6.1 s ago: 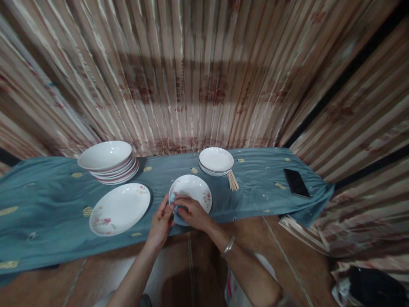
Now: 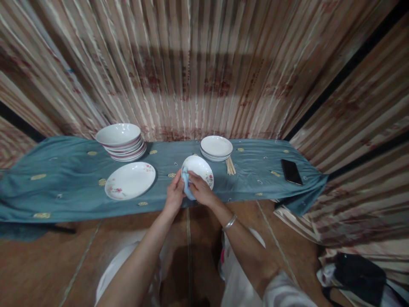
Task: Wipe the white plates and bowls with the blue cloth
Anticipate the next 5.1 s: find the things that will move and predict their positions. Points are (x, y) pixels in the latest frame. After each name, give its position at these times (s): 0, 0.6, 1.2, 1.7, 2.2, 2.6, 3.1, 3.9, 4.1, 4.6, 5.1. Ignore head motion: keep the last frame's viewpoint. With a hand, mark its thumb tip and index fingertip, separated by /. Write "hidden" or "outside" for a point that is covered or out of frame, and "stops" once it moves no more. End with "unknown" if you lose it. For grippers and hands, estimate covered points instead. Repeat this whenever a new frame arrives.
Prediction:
small white floral dish: (197, 175) (197, 175) (197, 173) (198, 175) (201, 176) (201, 180) (191, 173) (191, 173) (190, 173) stops
blue cloth: (187, 183) (199, 179) (190, 192) (187, 184) (189, 173) (202, 171) (200, 181) (198, 182) (193, 172) (176, 175) (181, 188)
left hand: (187, 177)/(182, 169) (188, 177)/(181, 169) (186, 177)/(181, 169) (187, 178)/(184, 168) (191, 180)/(187, 169) (191, 182)/(186, 172) (183, 177)/(177, 167) (184, 176)/(178, 167) (183, 176)/(177, 168) (178, 178)/(174, 170) (175, 184)/(173, 172)
right hand: (189, 184)/(180, 174) (198, 182)/(193, 173) (194, 191)/(189, 190) (190, 181)/(184, 170) (193, 168)/(186, 158) (206, 165)/(208, 162) (206, 181)/(208, 183) (203, 174)/(201, 175) (197, 169)/(197, 166) (177, 173)/(172, 164) (182, 195)/(176, 186)

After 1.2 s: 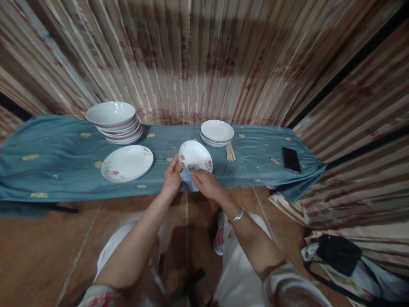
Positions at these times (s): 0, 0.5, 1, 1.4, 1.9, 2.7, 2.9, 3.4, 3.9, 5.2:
small white floral dish: (196, 159) (196, 160) (199, 162) (199, 166) (189, 158) (189, 158) (188, 158) (187, 158) (186, 160) (188, 158)
blue cloth: (187, 177) (185, 169) (187, 158) (200, 157) (198, 167) (196, 168) (191, 158) (174, 160) (178, 173) (181, 169)
left hand: (184, 162)/(179, 154) (185, 163)/(181, 153) (189, 165)/(185, 154) (189, 167)/(183, 157) (181, 161)/(174, 152) (182, 161)/(175, 152) (181, 160)/(175, 152) (175, 163)/(171, 154) (172, 169)/(170, 157) (177, 164)/(171, 155)
right hand: (192, 176)/(187, 175) (188, 166)/(181, 155) (191, 153)/(184, 142) (204, 151)/(207, 148) (204, 167)/(206, 169) (202, 160)/(199, 161) (195, 155)/(195, 151) (175, 158)/(169, 149) (180, 180)/(174, 171) (182, 178)/(179, 168)

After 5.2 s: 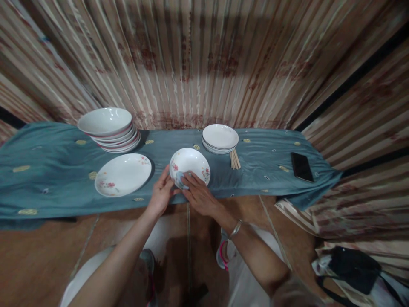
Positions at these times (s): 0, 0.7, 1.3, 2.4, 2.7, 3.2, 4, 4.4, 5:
small white floral dish: (190, 169) (190, 171) (191, 172) (184, 162) (182, 158) (176, 162) (177, 166) (171, 164) (180, 166)
blue cloth: (181, 180) (201, 175) (199, 192) (218, 149) (168, 161) (192, 159) (195, 164) (187, 165) (184, 161)
right hand: (182, 191)/(179, 179) (197, 180)/(198, 171) (202, 192)/(194, 191) (217, 150)/(211, 145) (170, 172)/(165, 153) (197, 146)/(190, 143) (199, 154)/(193, 157) (184, 170)/(189, 159) (184, 165)/(187, 151)

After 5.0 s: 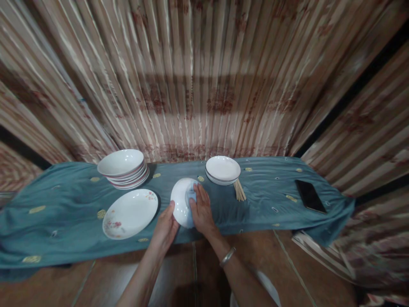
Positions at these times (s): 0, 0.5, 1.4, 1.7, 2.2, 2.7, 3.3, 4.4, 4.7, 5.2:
blue cloth: (191, 196) (187, 203) (203, 200) (201, 205) (187, 211) (179, 206) (179, 207) (192, 217) (188, 210) (203, 201)
left hand: (177, 200)/(182, 199) (182, 198)/(184, 200) (176, 200)/(179, 201) (164, 201)/(165, 193) (168, 200)/(173, 193) (177, 199)/(179, 199) (180, 202)/(181, 201) (187, 205)/(184, 195) (193, 214)/(189, 200) (193, 213)/(189, 201)
right hand: (192, 200)/(194, 186) (184, 212)/(186, 192) (207, 189)/(202, 191) (203, 196)/(201, 192) (183, 220)/(188, 200) (176, 220)/(175, 201) (176, 218)/(175, 201) (192, 215)/(191, 197) (188, 208)/(186, 190) (205, 195)/(205, 184)

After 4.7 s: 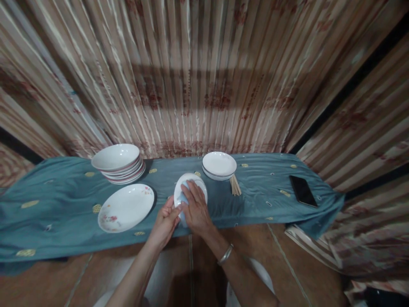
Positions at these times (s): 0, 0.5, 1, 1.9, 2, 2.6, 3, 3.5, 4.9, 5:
small white floral dish: (190, 196) (189, 199) (187, 197) (192, 203) (193, 203) (186, 202) (180, 198) (179, 196) (197, 197) (197, 199)
blue cloth: (183, 204) (199, 196) (194, 208) (188, 194) (193, 191) (204, 185) (203, 190) (180, 211) (216, 196) (217, 196)
left hand: (188, 208)/(185, 194) (187, 207)/(185, 195) (182, 202)/(180, 192) (192, 213)/(192, 200) (192, 213)/(193, 201) (179, 206)/(179, 197) (171, 200)/(168, 191) (174, 196)/(171, 189) (206, 222)/(210, 212) (203, 224)/(210, 214)
right hand: (183, 203)/(181, 185) (201, 190)/(200, 179) (195, 206)/(202, 192) (190, 187)/(184, 177) (194, 183)/(189, 175) (203, 184)/(198, 185) (202, 189)/(198, 187) (179, 211)/(183, 192) (214, 186)/(203, 188) (217, 185)/(208, 187)

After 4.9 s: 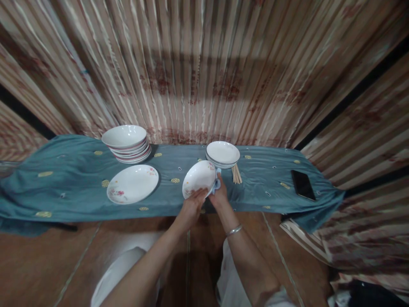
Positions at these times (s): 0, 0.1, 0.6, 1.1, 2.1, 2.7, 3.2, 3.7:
small white floral dish: (199, 180) (199, 182) (192, 186) (193, 186) (196, 185) (196, 186) (195, 185) (210, 163)
blue cloth: (217, 181) (218, 181) (204, 179) (204, 185) (180, 194) (212, 202) (220, 201) (237, 185)
left hand: (206, 202)/(211, 193) (203, 204)/(210, 196) (191, 207)/(201, 203) (185, 197)/(180, 184) (182, 201)/(182, 185) (186, 196)/(180, 184) (184, 194)/(178, 184) (198, 172)/(193, 164)
right hand: (216, 171)/(205, 173) (219, 170)/(210, 172) (205, 177)/(204, 168) (207, 183)/(205, 180) (181, 196)/(172, 191) (212, 199)/(204, 194) (216, 189)/(218, 195) (238, 170)/(230, 179)

